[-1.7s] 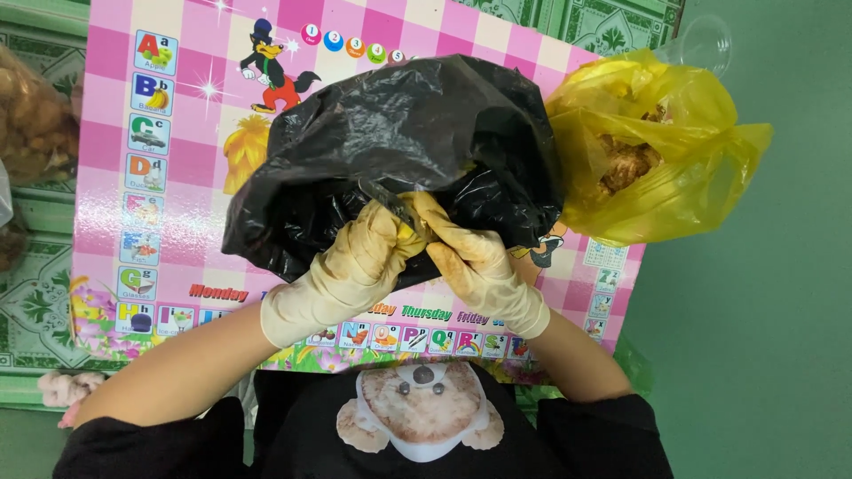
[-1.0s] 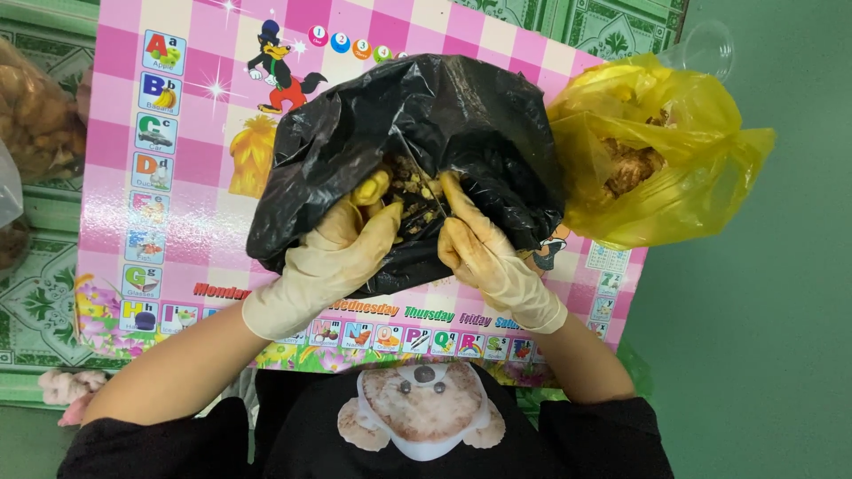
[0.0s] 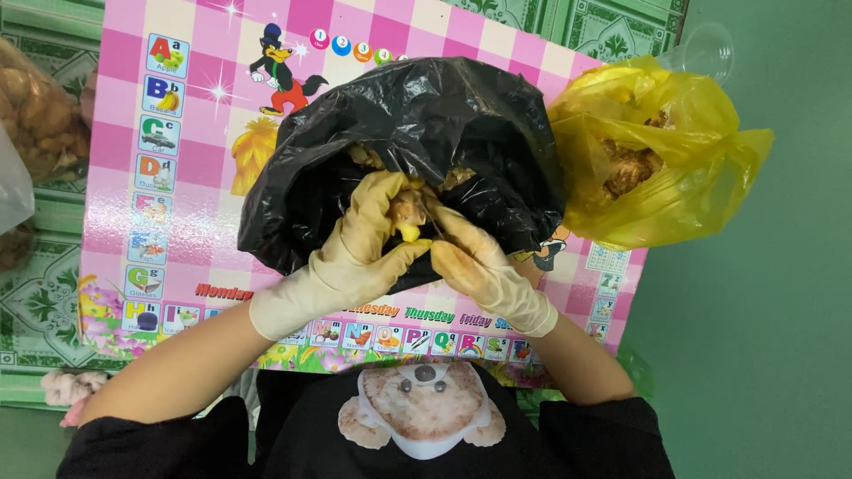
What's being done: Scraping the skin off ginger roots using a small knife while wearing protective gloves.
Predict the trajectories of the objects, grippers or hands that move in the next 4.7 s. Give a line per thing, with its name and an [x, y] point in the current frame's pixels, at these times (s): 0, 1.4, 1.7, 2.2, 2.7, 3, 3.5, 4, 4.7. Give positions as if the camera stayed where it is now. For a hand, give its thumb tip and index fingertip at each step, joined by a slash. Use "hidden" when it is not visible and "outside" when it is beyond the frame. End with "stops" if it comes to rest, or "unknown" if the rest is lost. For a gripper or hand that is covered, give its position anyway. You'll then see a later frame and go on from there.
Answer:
partly peeled ginger root: [407, 216] [395, 223] [397, 233] [395, 230] [403, 234] [397, 220] [399, 241] [400, 237] [396, 228]
small knife with yellow handle: [434, 224] [399, 250] [395, 258] [385, 256] [406, 210] [435, 190] [395, 266] [385, 256] [445, 198]
left hand: [422, 243]/[408, 183] [415, 221]/[414, 193] [415, 222]/[418, 212] [411, 236]/[409, 207] [410, 236]/[411, 235] [427, 234]/[414, 185] [436, 284]/[424, 223] [441, 284]/[440, 240] [439, 258]/[418, 203]
right hand: [438, 246]/[428, 212] [430, 275]/[417, 217] [429, 282]/[413, 223] [427, 278]/[410, 240] [430, 240]/[419, 211] [455, 216]/[438, 179] [435, 275]/[420, 219] [425, 272]/[417, 236] [449, 228]/[441, 185]

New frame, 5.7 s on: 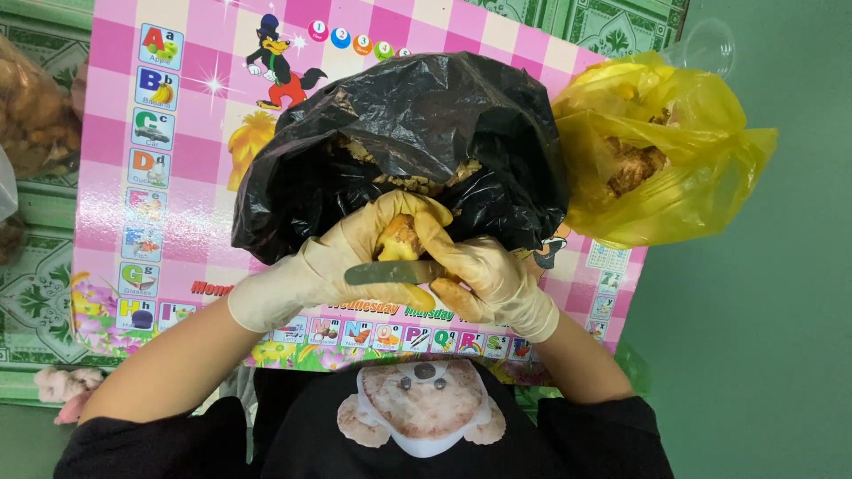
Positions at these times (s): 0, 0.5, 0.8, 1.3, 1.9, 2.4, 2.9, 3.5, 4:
partly peeled ginger root: [398, 241] [400, 245] [403, 252] [399, 256] [394, 233] [397, 233] [394, 221] [389, 210] [389, 208]
small knife with yellow handle: [397, 273] [399, 274] [397, 278] [392, 264] [448, 187] [405, 225] [434, 173] stops
left hand: [427, 299]/[438, 222] [432, 289]/[439, 231] [429, 288]/[434, 236] [437, 285]/[437, 246] [437, 266]/[424, 217] [417, 248]/[420, 212] [393, 242]/[418, 172] [409, 233]/[409, 156] [405, 227]/[413, 164]
right hand: [436, 280]/[417, 240] [438, 286]/[420, 256] [432, 281]/[419, 257] [428, 273]/[417, 245] [452, 219]/[443, 178] [433, 258]/[425, 205] [443, 224]/[439, 196] [448, 233]/[439, 184] [452, 229]/[444, 187]

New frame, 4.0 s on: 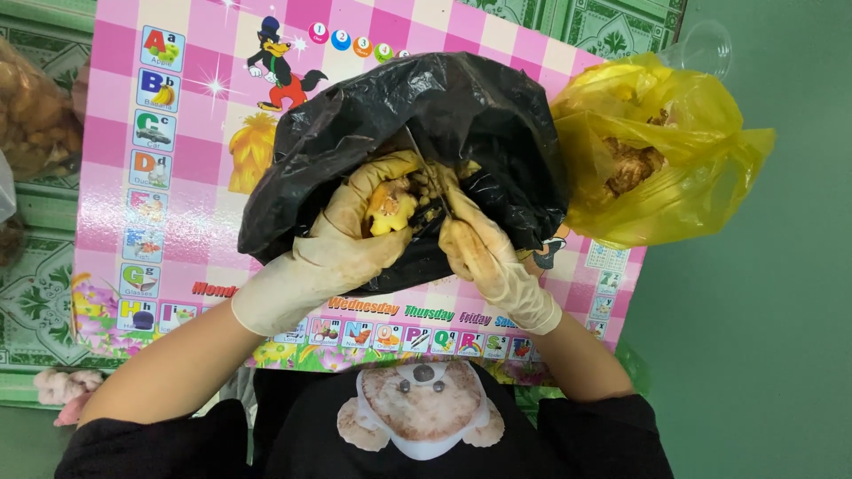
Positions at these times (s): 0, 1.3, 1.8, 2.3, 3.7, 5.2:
partly peeled ginger root: [390, 208] [406, 221] [409, 221] [408, 222] [402, 216] hidden
small knife with yellow handle: [429, 176] [404, 237] [406, 243] [403, 230] [406, 203] hidden
black plastic bag: [403, 162] [403, 162] [403, 162] [403, 162] [403, 162] [387, 170]
left hand: [406, 226]/[414, 163] [432, 257]/[433, 192] [444, 266]/[441, 210] [436, 249]/[426, 214] [442, 223]/[435, 217] [358, 230]/[342, 199]
right hand: [452, 229]/[445, 186] [435, 266]/[430, 213] [440, 266]/[429, 211] [435, 253]/[432, 211] [437, 238]/[425, 219] [458, 178]/[460, 174]

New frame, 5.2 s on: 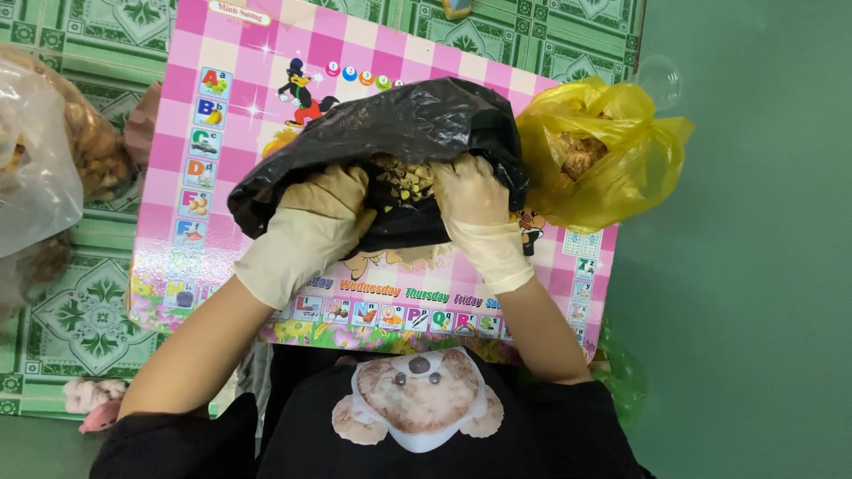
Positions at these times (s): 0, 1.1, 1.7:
black plastic bag: [383, 162] [375, 152] [387, 144]
left hand: [361, 213]/[348, 185] [364, 242]/[378, 223] [392, 204]/[378, 200]
right hand: [441, 169]/[442, 166] [457, 228]/[451, 217] [474, 190]/[461, 179]

